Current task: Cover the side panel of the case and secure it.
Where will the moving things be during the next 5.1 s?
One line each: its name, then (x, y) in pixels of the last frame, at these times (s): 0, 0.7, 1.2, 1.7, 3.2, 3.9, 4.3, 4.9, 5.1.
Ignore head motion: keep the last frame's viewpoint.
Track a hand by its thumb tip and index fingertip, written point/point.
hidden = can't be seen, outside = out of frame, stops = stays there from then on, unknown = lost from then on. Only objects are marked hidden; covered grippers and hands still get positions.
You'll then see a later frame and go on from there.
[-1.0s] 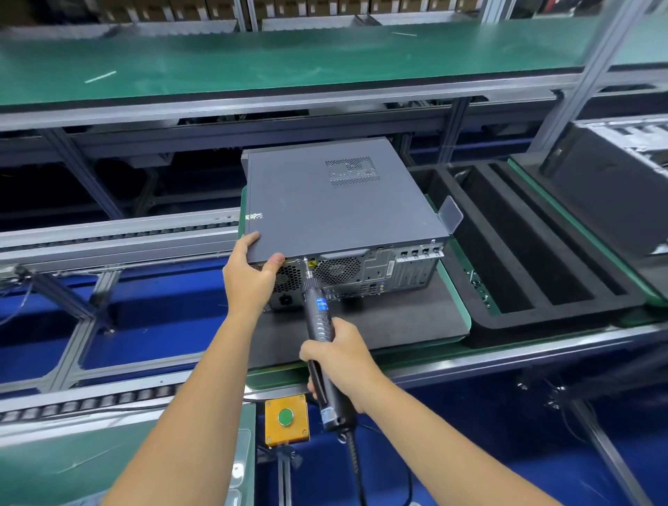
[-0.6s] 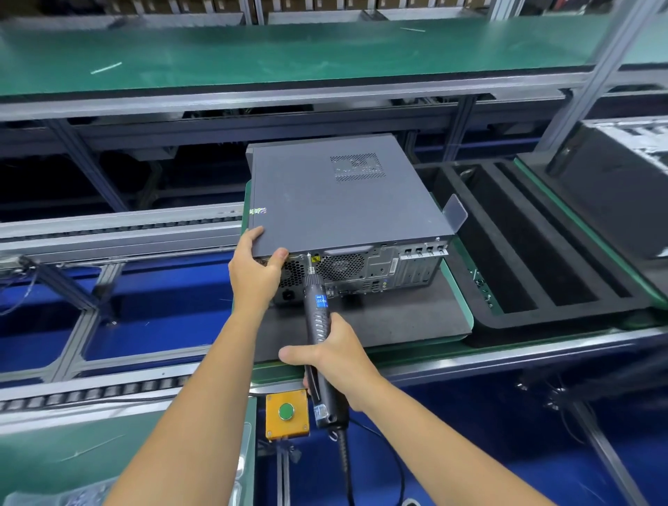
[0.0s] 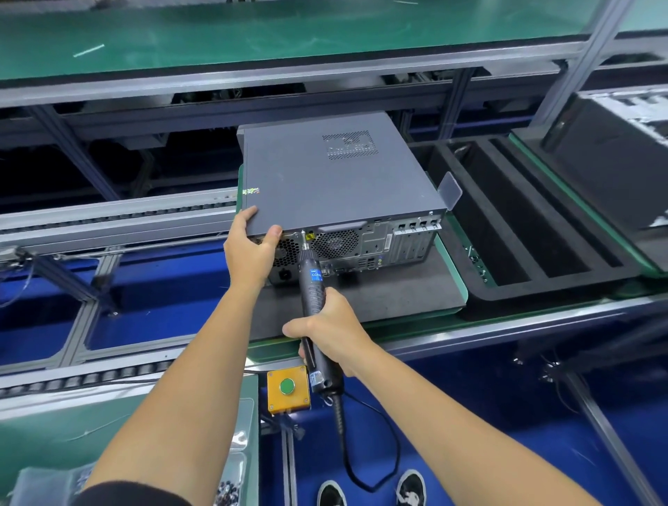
black electric screwdriver: (317, 316) (304, 319) (323, 315) (322, 316) (318, 315) (318, 316) (322, 313) (326, 311) (327, 304)
left hand: (275, 226)/(258, 206) (274, 226)/(254, 210) (255, 222)/(240, 206) (251, 225)/(254, 213) (267, 217)/(257, 209) (265, 219)/(257, 209) (265, 219)/(257, 209) (270, 219)/(274, 213) (287, 210)/(293, 209)
right hand: (284, 329)/(307, 308) (283, 323)/(302, 307) (297, 318)/(315, 303) (294, 317)/(310, 305) (276, 307)/(299, 298) (291, 326)/(306, 302) (292, 321)/(307, 297) (296, 306)/(309, 295) (300, 305)/(314, 294)

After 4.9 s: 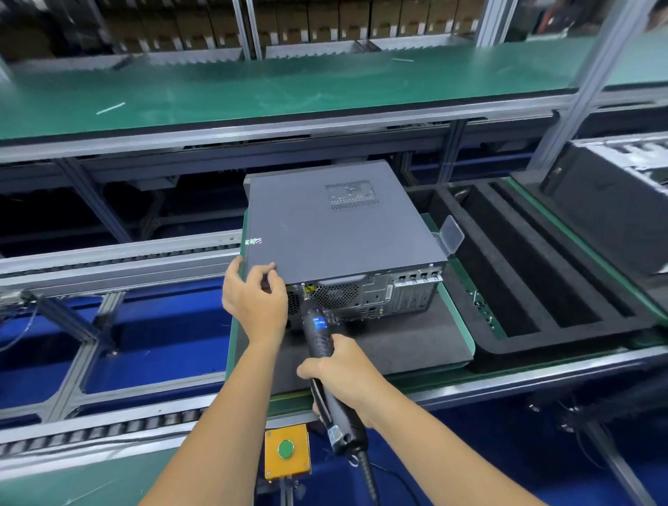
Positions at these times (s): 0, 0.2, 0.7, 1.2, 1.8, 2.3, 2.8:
black electric screwdriver: (328, 373) (329, 366) (347, 332) (396, 261) (465, 219) (433, 259) hidden
left hand: (272, 273)/(276, 267) (289, 264)/(295, 263) (304, 229)/(309, 241) (363, 176)/(372, 192) (440, 165)/(447, 171) (436, 222)/(429, 219) (435, 229)/(425, 232)
right hand: (297, 369)/(311, 356) (301, 369)/(315, 355) (319, 333)/(334, 319) (370, 258)/(389, 250) (448, 202)/(446, 206) (422, 239)/(417, 238) (421, 235)/(430, 234)

